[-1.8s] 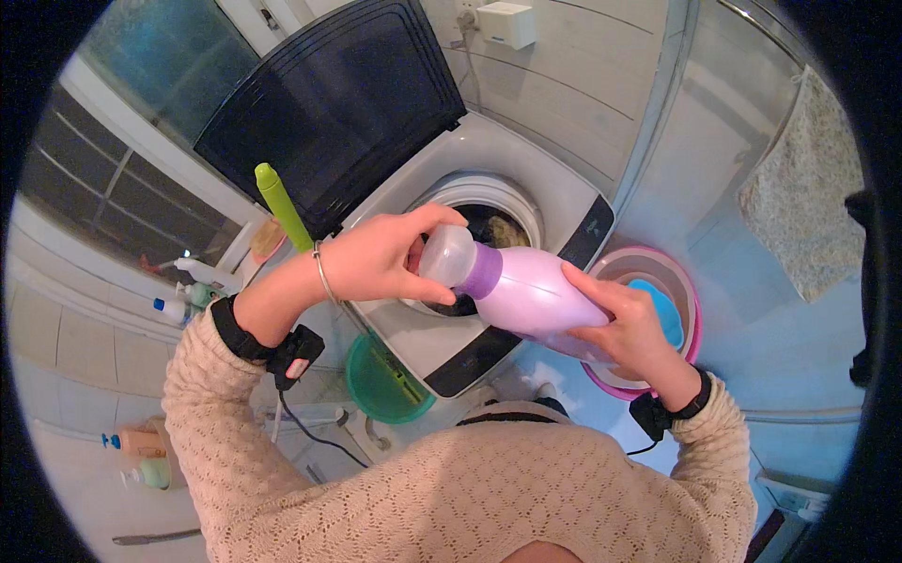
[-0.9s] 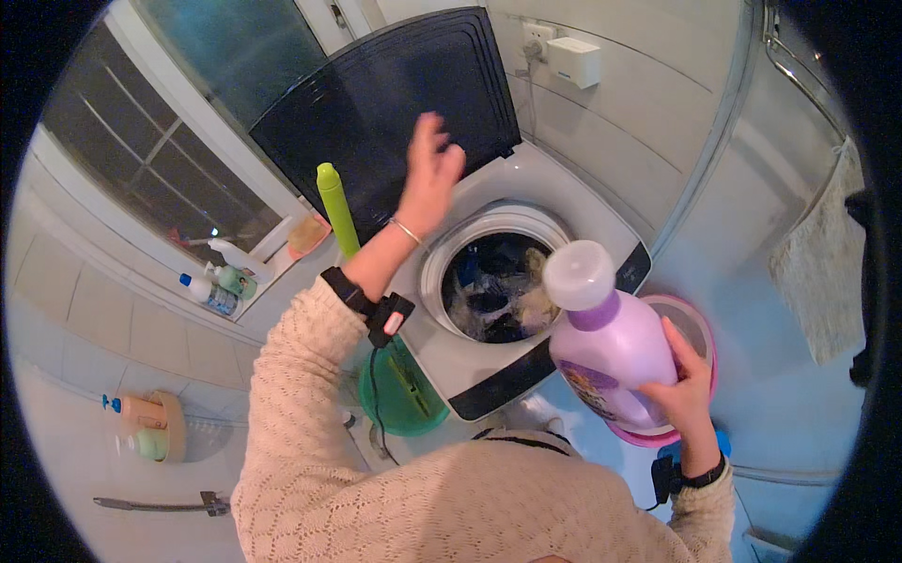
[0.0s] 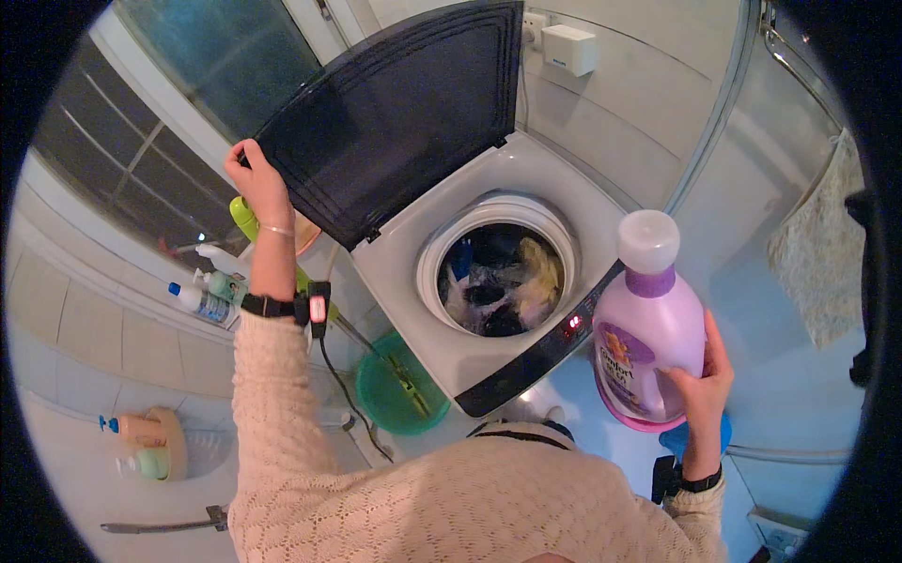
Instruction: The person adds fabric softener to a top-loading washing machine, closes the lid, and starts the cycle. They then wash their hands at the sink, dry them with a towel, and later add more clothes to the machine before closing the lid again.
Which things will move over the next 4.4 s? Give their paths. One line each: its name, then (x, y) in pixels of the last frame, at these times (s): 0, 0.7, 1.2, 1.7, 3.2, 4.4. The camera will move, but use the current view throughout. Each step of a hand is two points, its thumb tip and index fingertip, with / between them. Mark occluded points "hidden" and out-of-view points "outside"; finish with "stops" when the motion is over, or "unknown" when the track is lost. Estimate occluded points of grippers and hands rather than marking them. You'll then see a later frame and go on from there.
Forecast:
purple fabric softener bottle: (648, 331) (662, 337) (661, 351) (563, 209) (356, 138) (357, 144)
black washing machine lid: (392, 115) (478, 218) (489, 265) (489, 275) stops
left hand: (248, 140)/(245, 142) (391, 325)/(400, 307) (466, 393)/(489, 375) (423, 398)/(420, 381) (430, 487)/(421, 481) (414, 408)/(411, 398)
right hand: (666, 370)/(701, 310) (688, 370)/(722, 311) (694, 370)/(701, 319) (625, 208)/(617, 173) (375, 141)/(393, 126) (582, 123)/(580, 119)

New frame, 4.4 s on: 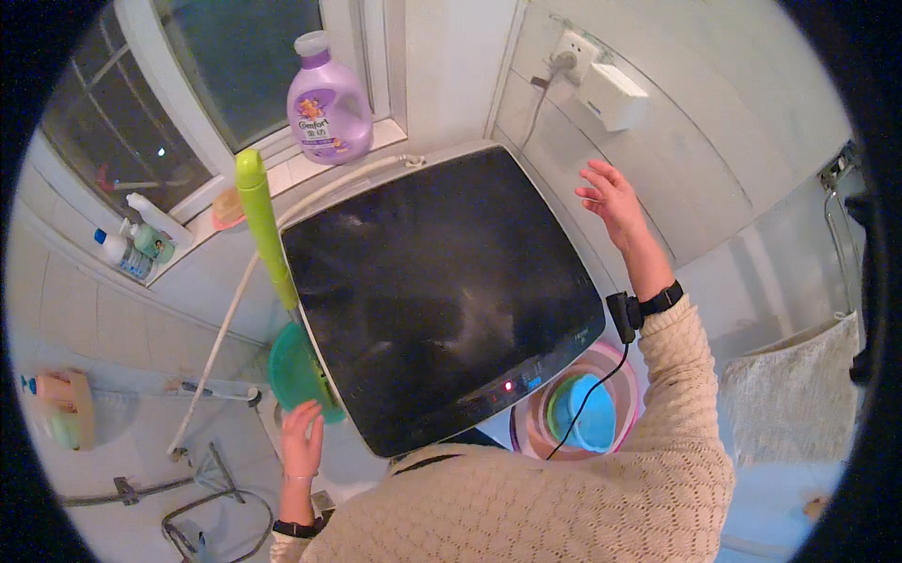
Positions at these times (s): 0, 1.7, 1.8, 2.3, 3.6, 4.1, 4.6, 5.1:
left hand: (320, 421)/(317, 410) (321, 432)/(320, 420) (324, 431)/(323, 420) (324, 433)/(321, 423) (321, 441)/(316, 430) (321, 441)/(316, 430) (321, 438)/(316, 426) (325, 434)/(322, 423)
right hand: (590, 172)/(588, 164) (569, 372)/(576, 353) (585, 355)/(587, 339) (619, 227)/(607, 216) (590, 104)/(583, 104) (589, 105)/(580, 105) (588, 117)/(575, 117) (606, 122)/(596, 122)

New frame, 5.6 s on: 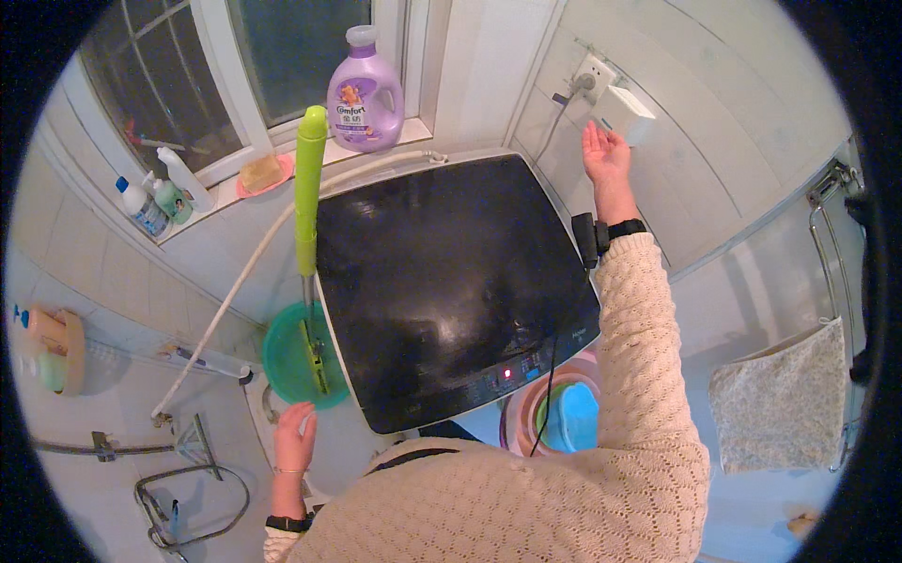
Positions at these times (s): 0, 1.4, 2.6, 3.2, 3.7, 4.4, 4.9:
black washing machine lid: (451, 281) (462, 279) (468, 263) (462, 272) (459, 276) (459, 277) (451, 282)
left hand: (312, 420)/(309, 408) (393, 391)/(402, 386) (387, 374)/(394, 367) (394, 386)/(397, 380) (397, 388)/(398, 385) (396, 393)/(397, 388) (400, 403)/(405, 396)
right hand: (609, 131)/(601, 129) (553, 377)/(555, 351) (554, 374)/(553, 348) (536, 402)/(531, 377) (517, 404)/(511, 378) (509, 409)/(503, 383) (541, 386)/(545, 361)

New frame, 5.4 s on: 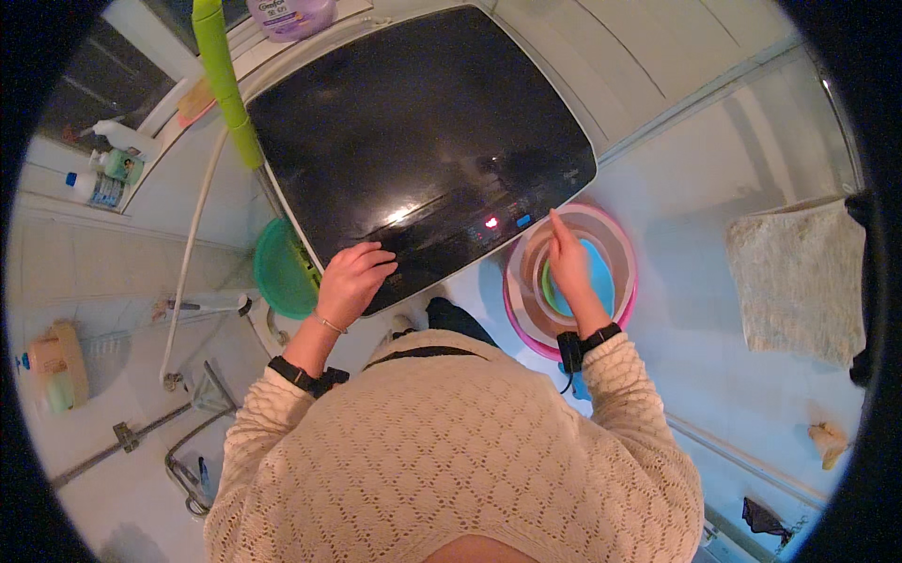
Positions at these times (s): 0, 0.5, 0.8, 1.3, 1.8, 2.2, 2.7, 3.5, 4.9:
left hand: (386, 279)/(391, 267) (316, 279)/(316, 268) (308, 284)/(305, 274) unknown
right hand: (555, 238)/(553, 211) (559, 239)/(559, 217) (555, 236)/(552, 216) (552, 235)/(550, 214) (543, 231)/(544, 207) (552, 264)/(556, 240) (570, 297)/(579, 275) (621, 400)/(632, 390) (598, 409)/(607, 400)

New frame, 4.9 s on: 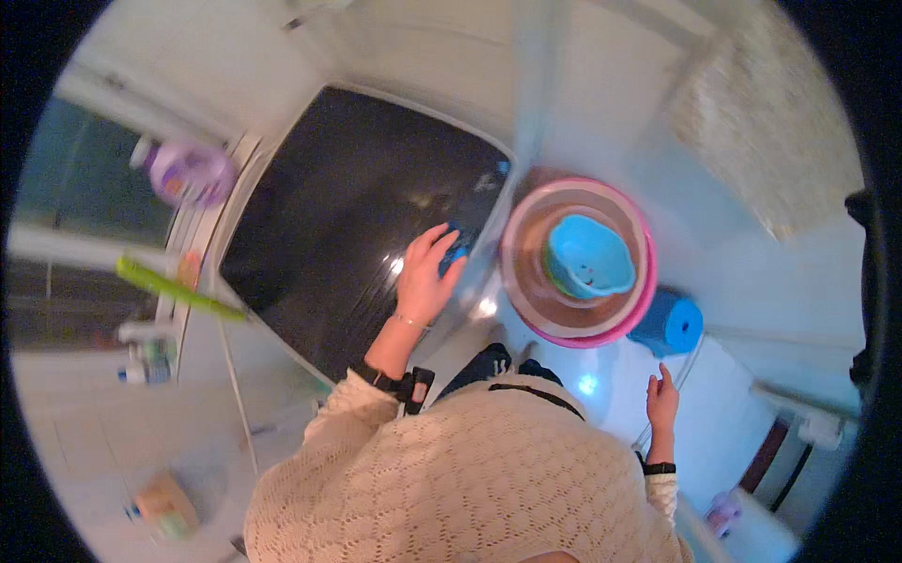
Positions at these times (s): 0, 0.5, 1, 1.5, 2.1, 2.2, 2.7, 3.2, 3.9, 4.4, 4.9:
left hand: (457, 263)/(452, 235) (612, 252)/(622, 230) (753, 301)/(750, 287) (795, 312)/(792, 303) (824, 385)/(822, 383) (825, 393)/(824, 391) (818, 445)/(817, 440) (796, 508)/(792, 508) (750, 541)/(746, 540) (744, 540)/(740, 536) (737, 547)/(735, 548)
right hand: (652, 379)/(660, 365) (689, 427)/(700, 421) (770, 466)/(771, 462) (802, 446)/(800, 442) (771, 519)/(769, 518) (767, 527)/(764, 527) (766, 537)/(764, 536) (748, 558)/(746, 556) outside (740, 546)/(737, 543) (743, 546)/(743, 545)

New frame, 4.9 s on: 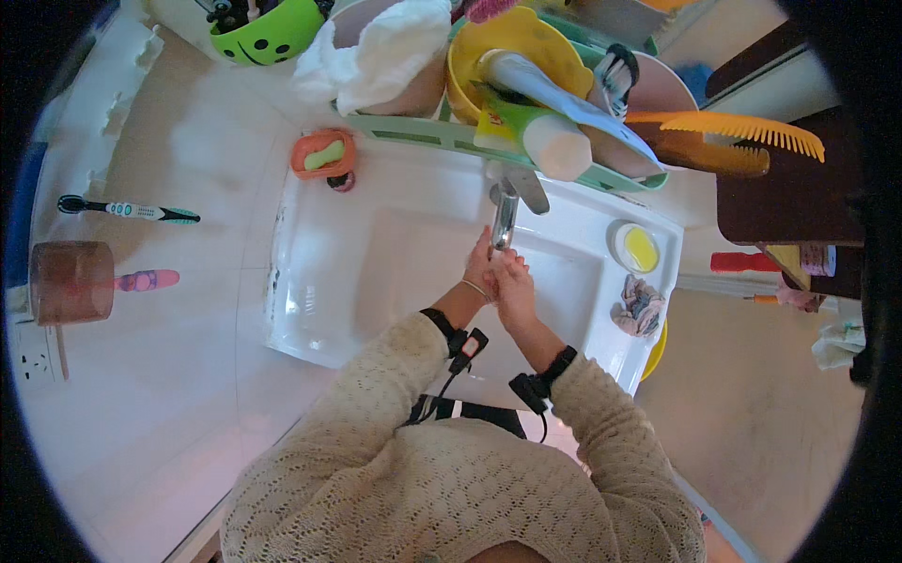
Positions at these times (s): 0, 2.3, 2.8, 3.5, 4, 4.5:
left hand: (487, 230)/(509, 240) (353, 260)/(322, 238) (366, 196)/(340, 169) (389, 248)/(395, 230) (436, 201)/(419, 172) (450, 295)/(465, 265)
right hand: (500, 255)/(497, 255) (379, 224)/(395, 187) (359, 191)/(365, 164) (357, 190)/(366, 166) (499, 234)/(502, 225) (510, 301)/(511, 272)

